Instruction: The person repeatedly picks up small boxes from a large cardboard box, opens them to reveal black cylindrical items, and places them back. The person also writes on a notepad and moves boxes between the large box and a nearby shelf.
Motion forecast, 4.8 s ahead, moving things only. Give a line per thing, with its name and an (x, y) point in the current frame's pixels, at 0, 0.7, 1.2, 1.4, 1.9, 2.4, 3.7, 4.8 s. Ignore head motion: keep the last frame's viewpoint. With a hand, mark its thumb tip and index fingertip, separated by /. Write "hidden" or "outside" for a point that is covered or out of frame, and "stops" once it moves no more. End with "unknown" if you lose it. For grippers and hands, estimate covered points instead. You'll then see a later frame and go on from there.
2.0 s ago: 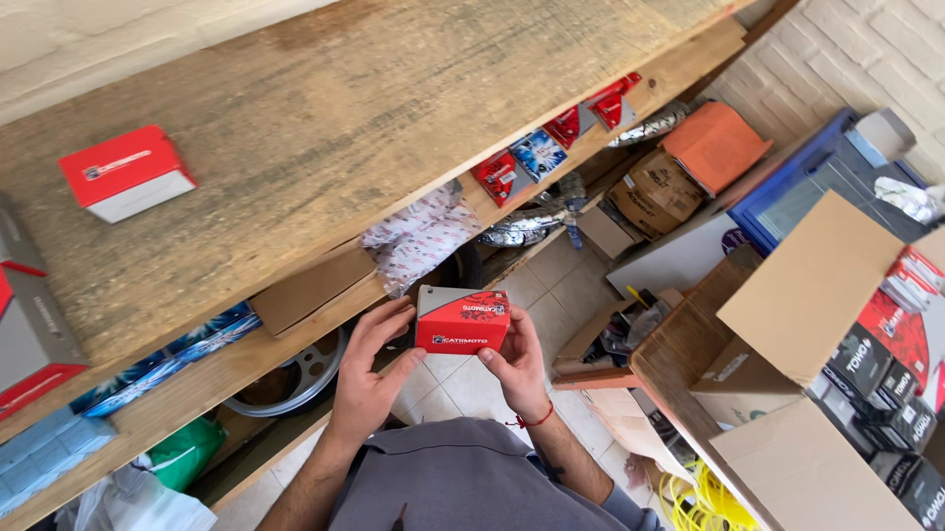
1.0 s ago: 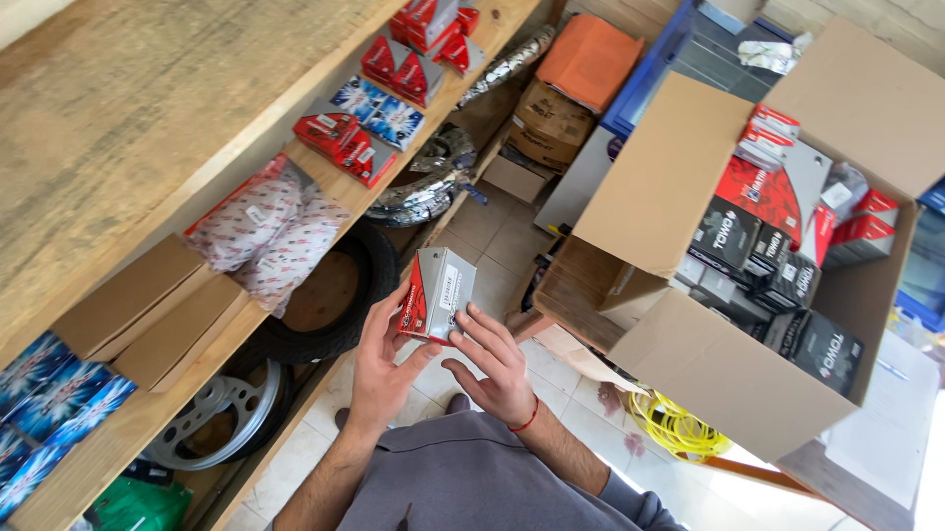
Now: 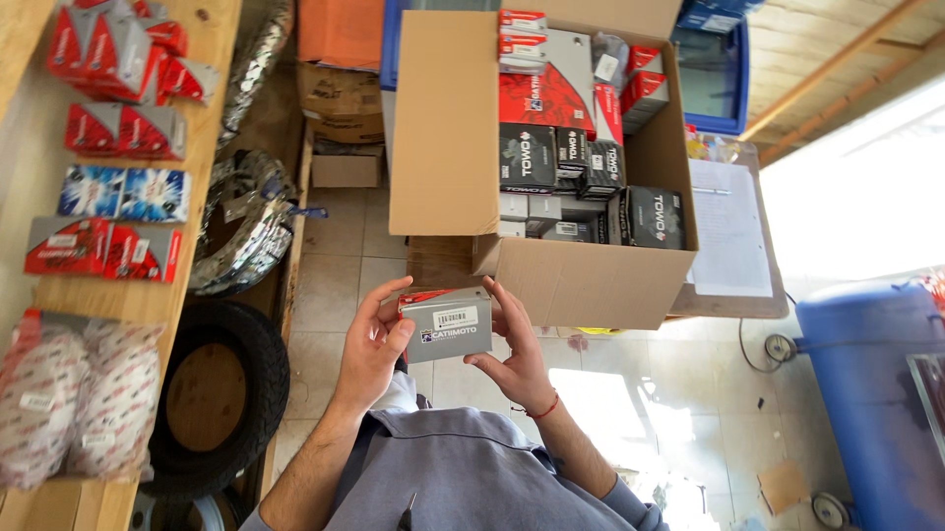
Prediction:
small red and gray Catimoto box: (446, 323) (507, 243) (537, 232) (556, 230) (634, 230) (674, 232) (688, 186) (694, 196)
left hand: (415, 321)/(412, 275) (476, 269)/(488, 192) (508, 251)/(529, 192) (528, 250)/(544, 193) (617, 252)/(612, 193) (659, 258)/(650, 196) (667, 180)/(669, 152) (677, 200)/(672, 169)
right hand: (463, 358)/(497, 284) (502, 280)/(553, 240) (530, 264)/(584, 232) (550, 263)/(600, 230) (634, 262)/(669, 219) (680, 263)/(705, 219) (687, 215)/(722, 180) (699, 225)/(723, 182)

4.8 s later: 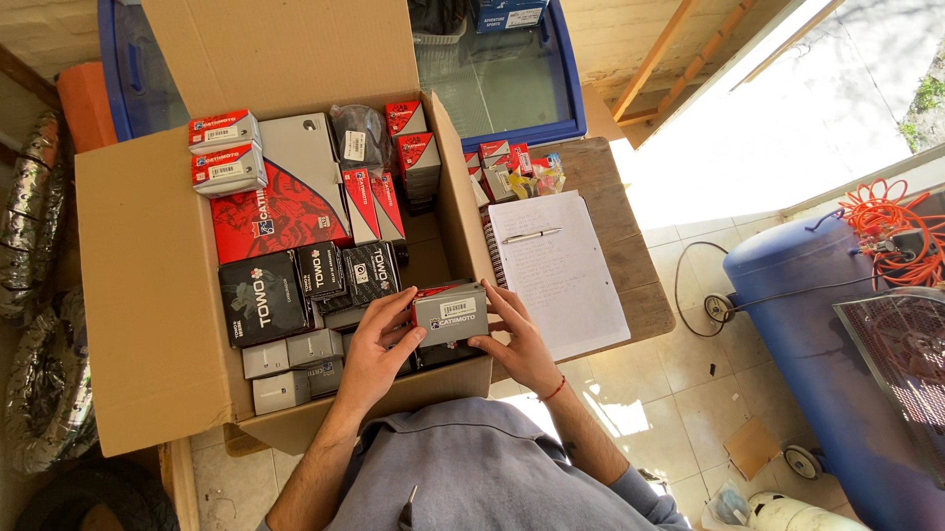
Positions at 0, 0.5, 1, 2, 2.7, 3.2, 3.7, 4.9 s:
left hand: (422, 331)/(414, 289) (419, 324)/(412, 289) (416, 322)/(410, 295) (427, 332)/(425, 294) (435, 330)/(434, 295) (434, 326)/(435, 295) (437, 325)/(436, 296) (424, 303)/(429, 298)
right hand: (469, 342)/(485, 281) (468, 339)/(483, 278) (465, 339)/(474, 281) (466, 329)/(468, 286) (479, 330)/(476, 323) (474, 330)/(466, 322) (476, 329)/(468, 321) (482, 321)/(470, 321)

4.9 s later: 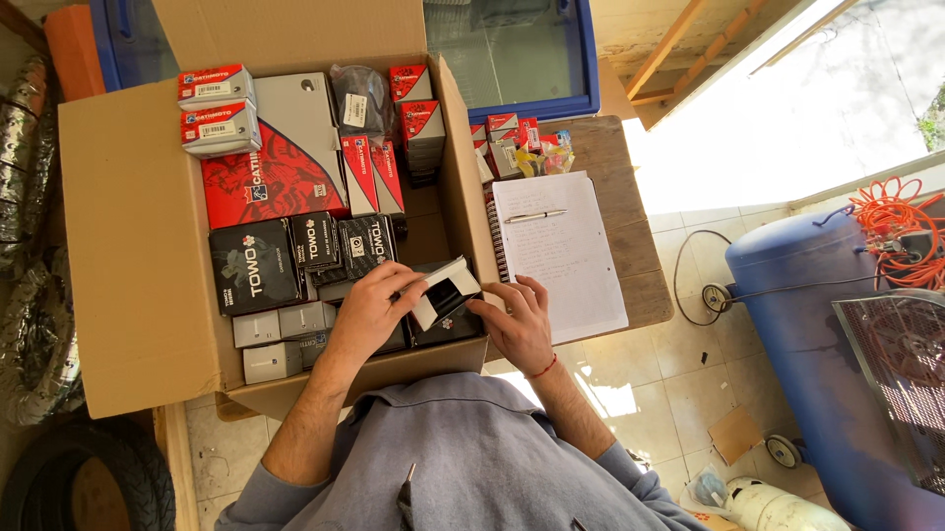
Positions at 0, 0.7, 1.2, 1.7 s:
left hand: (422, 285)/(427, 279) (442, 334)/(442, 324) (450, 319)/(436, 262) (438, 317)/(435, 281)

